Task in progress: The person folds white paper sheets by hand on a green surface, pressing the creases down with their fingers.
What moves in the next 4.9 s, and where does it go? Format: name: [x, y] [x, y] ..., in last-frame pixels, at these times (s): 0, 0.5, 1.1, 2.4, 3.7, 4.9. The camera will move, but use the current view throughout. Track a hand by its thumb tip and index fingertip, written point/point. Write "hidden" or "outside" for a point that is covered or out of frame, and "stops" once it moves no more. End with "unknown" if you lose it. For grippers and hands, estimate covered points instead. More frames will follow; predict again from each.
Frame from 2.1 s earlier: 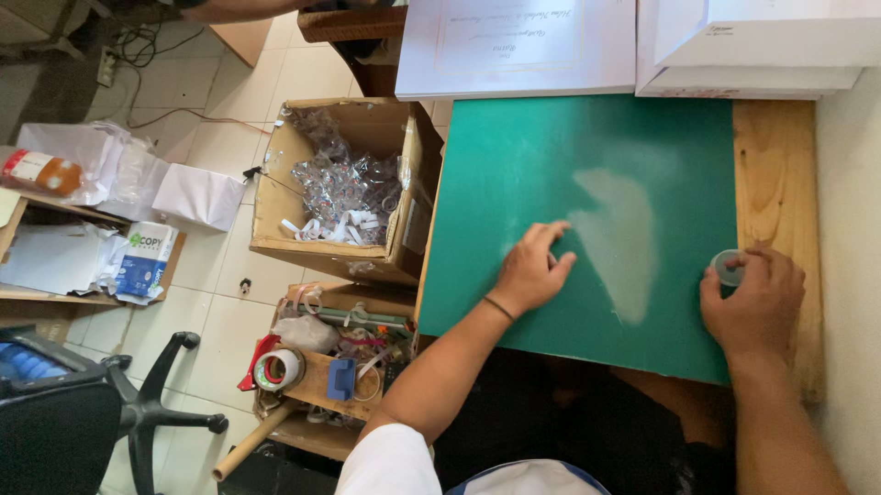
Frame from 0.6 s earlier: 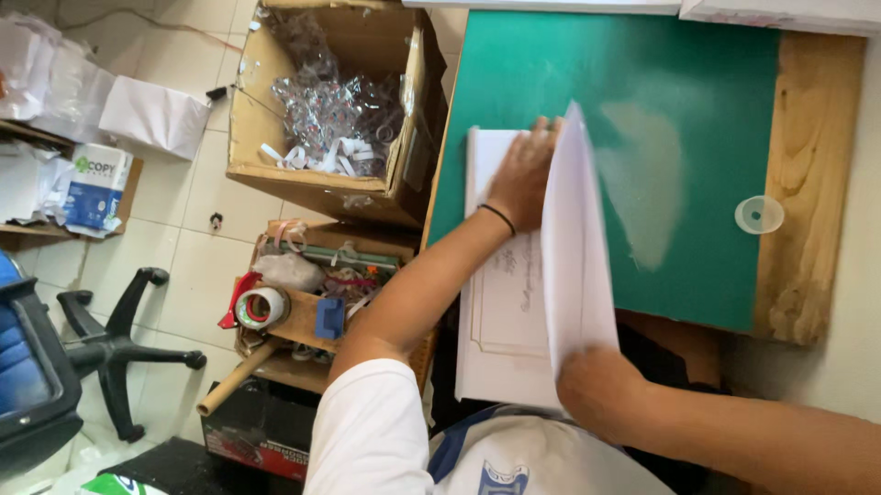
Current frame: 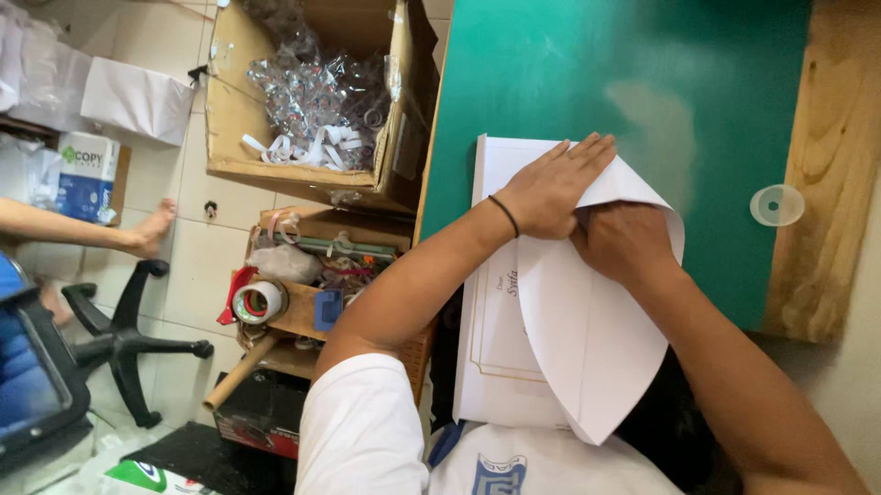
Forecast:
white printed paper bag sheet: [564, 289] [573, 275] [572, 280] [616, 228] [610, 286] [606, 291]
round translucent plastic disc: [776, 205] [776, 205] [776, 205] [639, 119] [773, 194] [773, 194]
left hand: [570, 212]/[611, 148] [587, 224]/[611, 154] [604, 178]/[609, 139] [486, 253]/[483, 211] [547, 216]/[581, 154] [592, 168]/[584, 168]
right hand: [577, 218]/[592, 202] [639, 216]/[615, 189] [622, 235]/[631, 182] [674, 157]/[676, 159] [615, 208]/[587, 185] [589, 222]/[584, 181]

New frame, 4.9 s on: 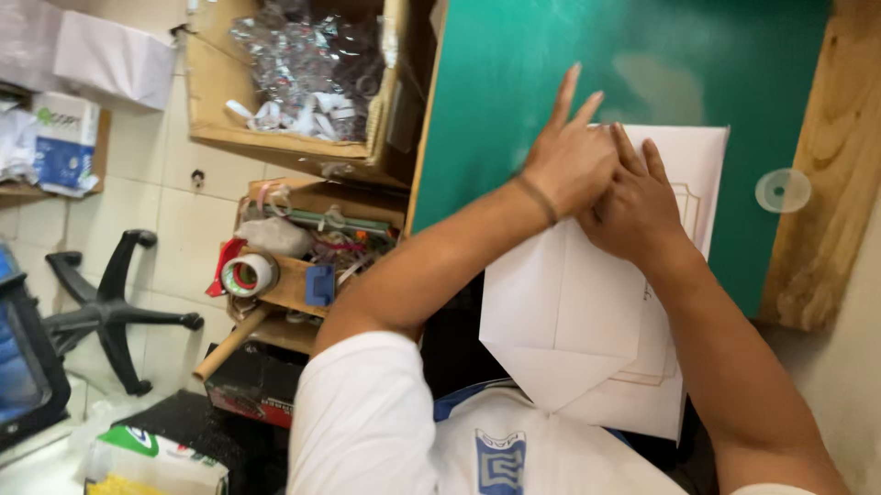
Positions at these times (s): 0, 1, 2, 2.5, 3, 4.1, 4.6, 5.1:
white printed paper bag sheet: [606, 282] [604, 207] [615, 200] [621, 150] [631, 138] [618, 159] [617, 155] [575, 172]
round translucent plastic disc: [782, 190] hidden [839, 220] stops
left hand: [599, 154]/[590, 152] [577, 245]/[528, 157] [571, 230]/[498, 156] [514, 278]/[500, 188] [533, 204]/[490, 210] [588, 226]/[494, 176] [485, 214]/[430, 151] [566, 292]/[548, 250]
right hand: [593, 210]/[590, 166] [749, 261]/[766, 246] [820, 248]/[821, 236] [708, 252]/[702, 246] [683, 228]/[700, 240] [622, 226]/[713, 205] [731, 259]/[785, 225] [556, 291]/[568, 269]

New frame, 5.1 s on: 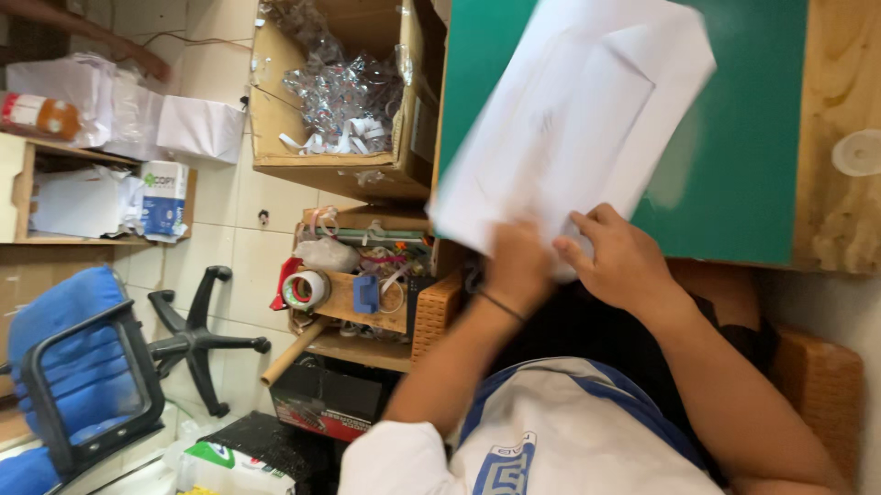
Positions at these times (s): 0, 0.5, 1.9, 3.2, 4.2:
white printed paper bag sheet: [571, 131] [608, 212] [612, 217] [621, 115] [624, 110]
round translucent plastic disc: [859, 153] [859, 153] [859, 153] hidden [521, 124]
left hand: [580, 249]/[558, 211] [506, 206]/[502, 198] [587, 196]/[514, 174] [579, 158]/[554, 87] [558, 257]/[495, 164]
right hand: [567, 242]/[578, 223] [696, 211]/[689, 193] [618, 188]/[688, 158] [613, 224]/[602, 207] [544, 126]/[535, 107]

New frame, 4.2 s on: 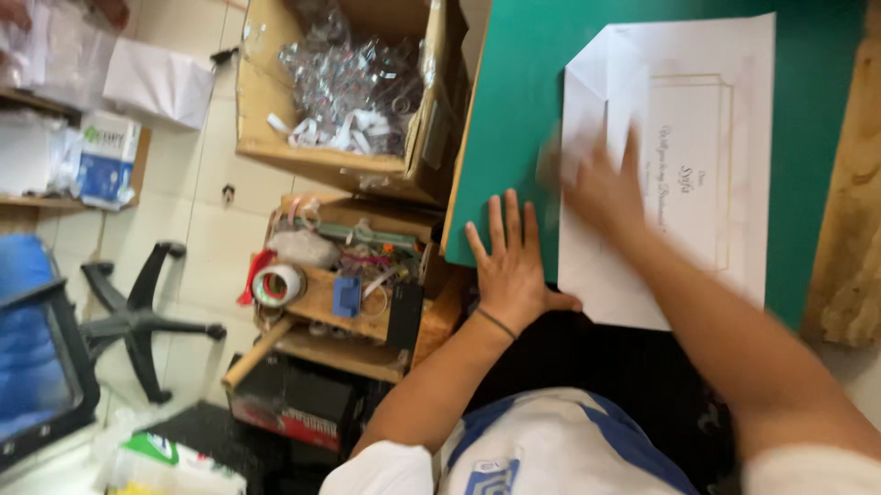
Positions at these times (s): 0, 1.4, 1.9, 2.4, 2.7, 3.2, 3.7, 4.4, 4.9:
white printed paper bag sheet: [666, 172] [586, 280] [587, 274] [555, 263] [546, 274] [544, 261] [545, 264] [635, 227] [633, 273]
round translucent plastic disc: [553, 165] outside outside [772, 229] [720, 249] hidden hidden [847, 224] [847, 224]
left hand: [577, 308]/[522, 204] [586, 178]/[589, 111] [589, 179]/[602, 140] [597, 163]/[612, 141] [603, 184]/[611, 128] [600, 167]/[622, 130] [602, 186]/[638, 158] [602, 300]/[586, 295] [607, 110]/[597, 85]
right hand: [572, 166]/[565, 146] [597, 212]/[606, 143] [627, 245]/[634, 188] [840, 222]/[863, 187] [736, 258]/[738, 248] [680, 288]/[672, 275] [672, 309]/[657, 297] [659, 209]/[689, 173] [637, 197]/[651, 142]

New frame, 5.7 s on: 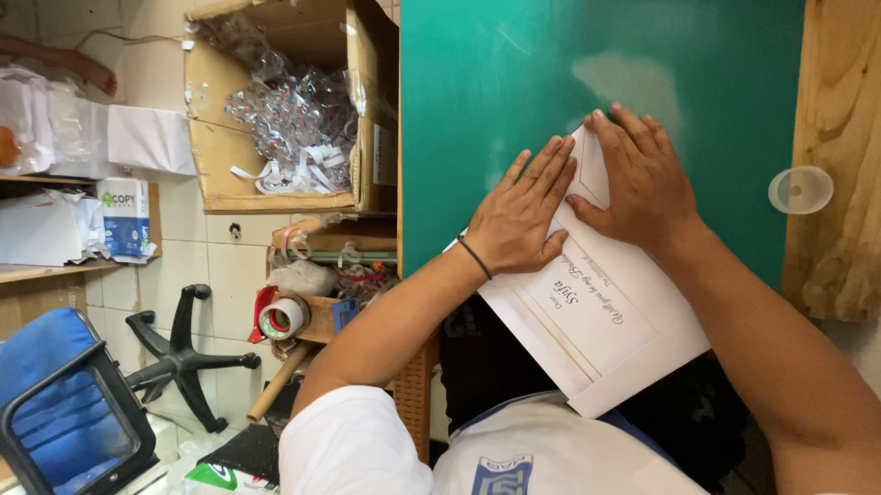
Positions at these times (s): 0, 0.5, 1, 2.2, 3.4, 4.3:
white printed paper bag sheet: [592, 275] [588, 272] [510, 153] [516, 155] outside outside
round translucent plastic disc: [800, 190] [800, 190] [773, 191] [647, 107] [740, 165] [729, 145]
left hand: [567, 232]/[572, 154] [512, 300]/[463, 260] [598, 209]/[588, 157] [584, 211]/[587, 156] outside [565, 96]/[571, 87]
right hand: [577, 196]/[597, 118] [587, 186]/[594, 131] [748, 218]/[773, 193] [619, 142]/[631, 130] [721, 184]/[729, 164] outside

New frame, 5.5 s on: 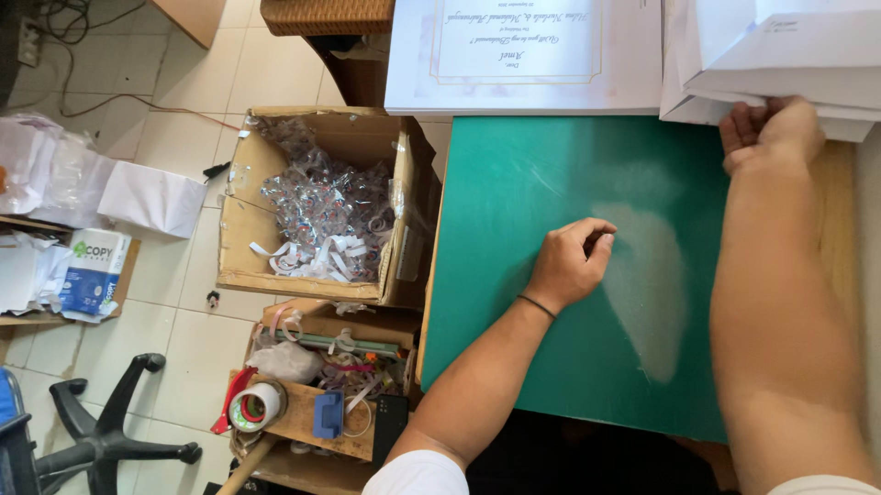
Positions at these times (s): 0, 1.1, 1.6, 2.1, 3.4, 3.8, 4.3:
left hand: [608, 236]/[613, 230] [609, 240]/[614, 232] [610, 240]/[615, 232] [610, 242]/[616, 233] [608, 243]/[614, 234] [608, 243]/[613, 235] [690, 121]/[674, 83]
right hand: [791, 96]/[771, 100] [829, 122]/[814, 114] [749, 117]/[738, 113] [750, 126]/[761, 108] [760, 122]/[767, 96] [769, 115]/[769, 104] [755, 113]/[761, 98]

